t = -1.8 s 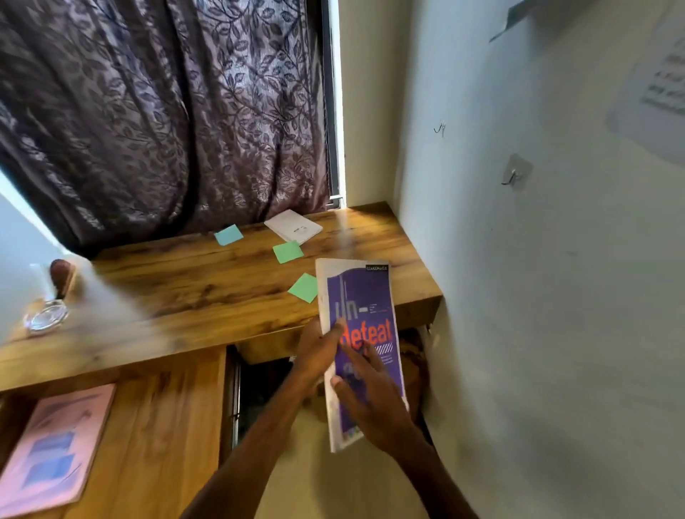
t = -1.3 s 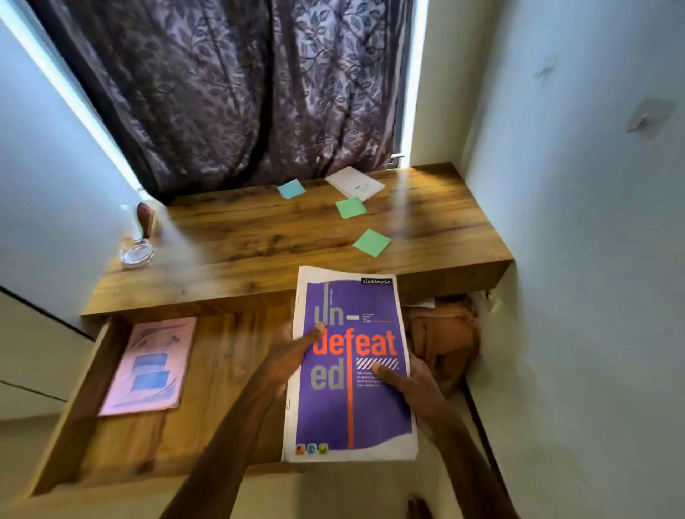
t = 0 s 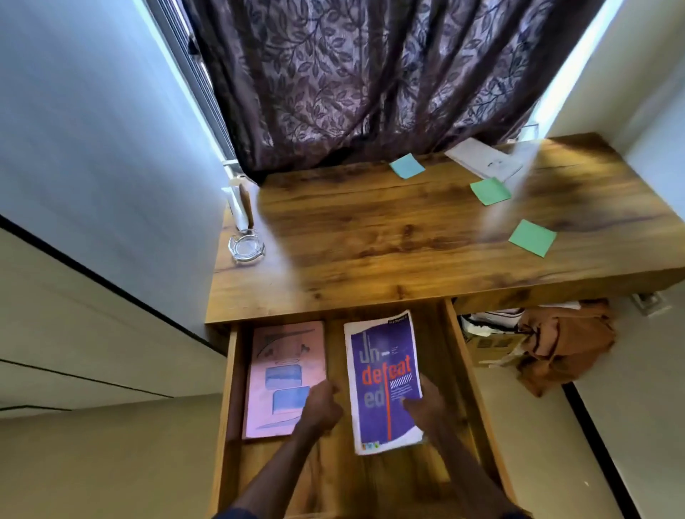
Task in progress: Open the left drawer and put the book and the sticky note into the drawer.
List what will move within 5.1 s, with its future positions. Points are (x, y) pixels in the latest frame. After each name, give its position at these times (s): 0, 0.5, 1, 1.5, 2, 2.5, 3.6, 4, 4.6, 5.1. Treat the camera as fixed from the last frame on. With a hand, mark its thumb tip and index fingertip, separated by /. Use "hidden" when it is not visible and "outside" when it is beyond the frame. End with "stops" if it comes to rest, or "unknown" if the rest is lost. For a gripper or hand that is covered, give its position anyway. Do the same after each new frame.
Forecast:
purple 'undefeated' book: (384, 382) (367, 380) (367, 379) (356, 369) stops
black notepad with white back: (483, 161) (483, 161) (483, 161) (483, 161) (483, 161) (483, 161) (483, 161) (483, 161) (481, 162) (502, 152)
left hand: (333, 411)/(337, 392) (329, 419)/(329, 393) (322, 424)/(327, 390) (362, 425)/(371, 407) (497, 444)/(495, 431) (627, 470)/(629, 464) (547, 248)/(542, 247) (499, 206)/(479, 191) (485, 202)/(466, 177) (486, 202)/(466, 176)

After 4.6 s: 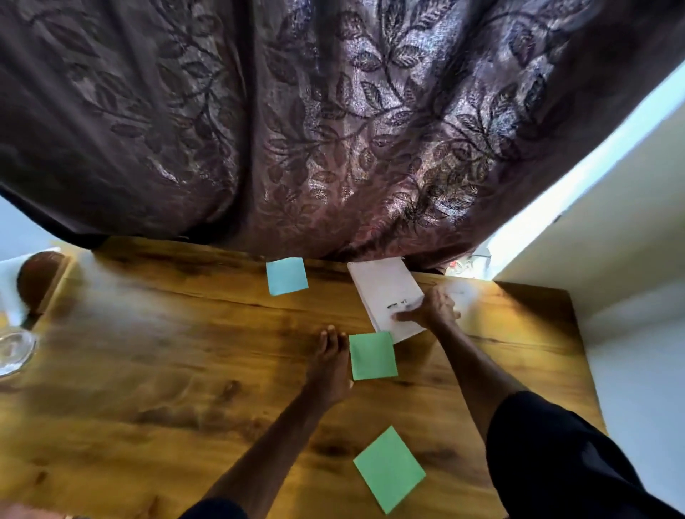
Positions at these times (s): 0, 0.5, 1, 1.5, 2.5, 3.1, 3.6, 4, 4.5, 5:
black notepad with white back: (390, 297) (417, 296) (412, 368) outside outside outside outside outside outside outside
left hand: (353, 378)/(343, 328) (355, 380)/(343, 329) (451, 389)/(440, 396) outside outside outside outside outside outside outside
right hand: (392, 316)/(432, 294) (421, 312)/(446, 291) (444, 460)/(430, 414) outside outside outside outside outside outside outside

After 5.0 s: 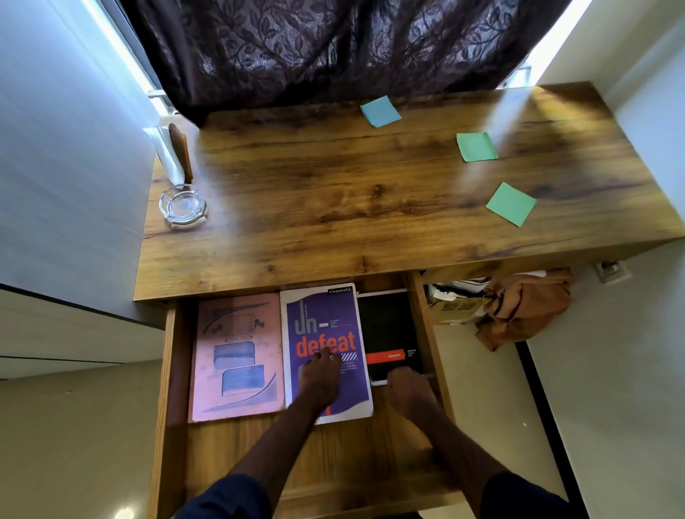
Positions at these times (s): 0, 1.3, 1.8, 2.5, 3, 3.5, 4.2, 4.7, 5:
green sticky note pad: (511, 203) (511, 203) (511, 203) (511, 203) (511, 203) (510, 203) (462, 189) (389, 169) (383, 170)
left hand: (329, 385)/(334, 357) (335, 391)/(338, 371) (456, 350)/(456, 345) (616, 339)/(624, 334) (555, 257)/(552, 249) (496, 213)/(494, 208) (473, 177)/(450, 165) (392, 156)/(385, 159) (383, 158)/(376, 159)
right hand: (389, 384)/(389, 383) (412, 376)/(407, 382) (546, 336)/(538, 339) outside (634, 255)/(622, 245) (534, 208)/(540, 195) (479, 176)/(481, 174) (407, 124)/(401, 109) (400, 119)/(399, 116)

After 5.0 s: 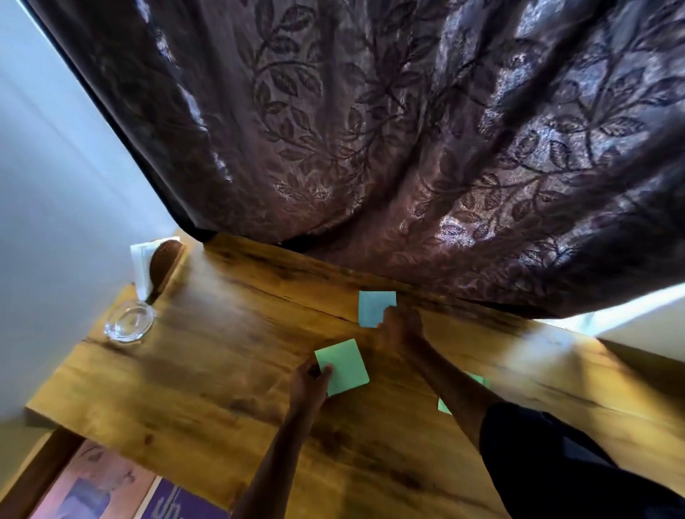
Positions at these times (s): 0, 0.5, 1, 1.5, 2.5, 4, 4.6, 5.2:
green sticky note pad: (342, 367) (347, 376) (338, 425) outside outside outside outside outside
blue sticky note pad: (377, 308) (388, 350) (395, 416) (396, 498) outside outside outside outside
left hand: (331, 367)/(327, 361) (336, 375)/(329, 370) (325, 427)/(318, 410) outside/(317, 517) outside outside outside outside
right hand: (382, 321)/(388, 312) (388, 344)/(399, 304) (401, 415)/(404, 402) (400, 497)/(423, 506) outside outside outside outside

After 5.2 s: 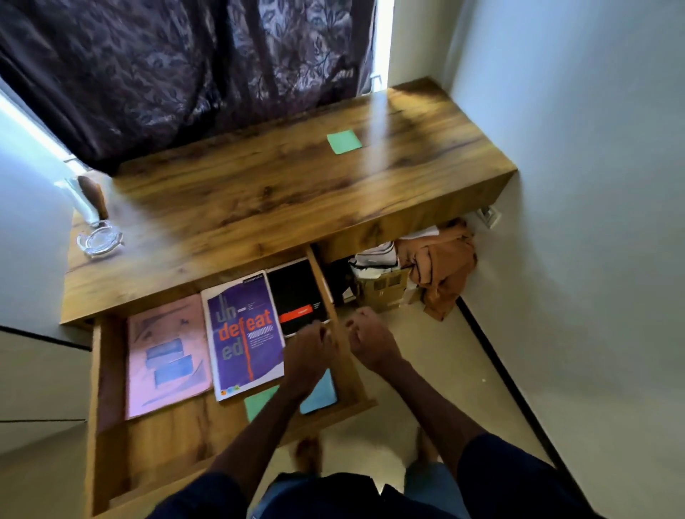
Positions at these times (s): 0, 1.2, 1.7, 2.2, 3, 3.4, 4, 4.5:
green sticky note pad: (344, 141) (344, 141) (344, 141) (341, 144) (379, 166) (419, 213) (460, 291) (378, 321)
left hand: (327, 333)/(324, 339) (369, 192)/(353, 187) (344, 178)/(336, 162) (344, 177)/(339, 169) (356, 175)/(347, 176) (407, 218)/(400, 221) (443, 306)/(437, 304) (356, 341)/(354, 341)
right hand: (352, 325)/(351, 330) (412, 190)/(406, 181) (356, 145)/(355, 132) (348, 146)/(347, 123) (388, 167)/(390, 166) (428, 214)/(427, 212) (469, 281)/(463, 281) (392, 320)/(391, 317)

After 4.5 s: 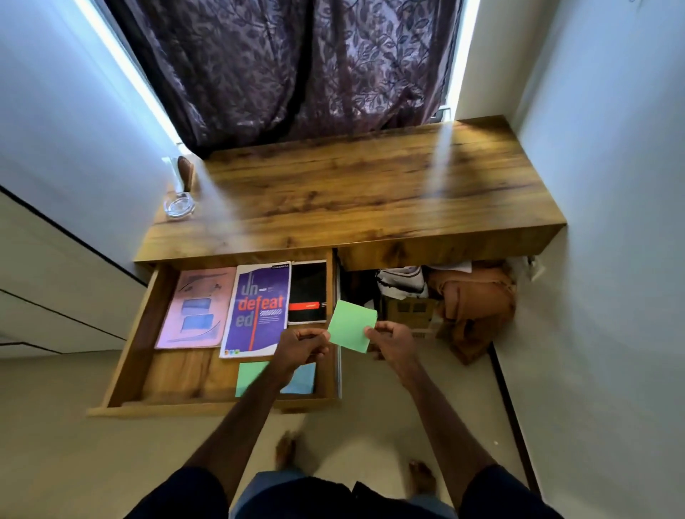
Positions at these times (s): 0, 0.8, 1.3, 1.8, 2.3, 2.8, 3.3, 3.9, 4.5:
green sticky note pad: (351, 325) (179, 351) (167, 368) (160, 366) stops
wooden drawer: (230, 335) (230, 335) (230, 335) (230, 335) (230, 335) (230, 335) (230, 335) (285, 319) (294, 296)
left hand: (328, 338)/(328, 338) (176, 365)/(172, 364) (167, 375)/(162, 376) (162, 374)/(157, 374) (161, 371)/(154, 373) (183, 349)/(187, 353) (194, 385)/(201, 404) (185, 341)/(203, 368) (195, 245)/(219, 277)
right hand: (367, 329)/(371, 328) (223, 353)/(223, 356) (218, 364)/(224, 364) (210, 357)/(219, 355) (202, 351)/(213, 349) (214, 351)/(224, 350) (241, 388)/(245, 397) (246, 332)/(242, 336) (268, 245)/(268, 266)

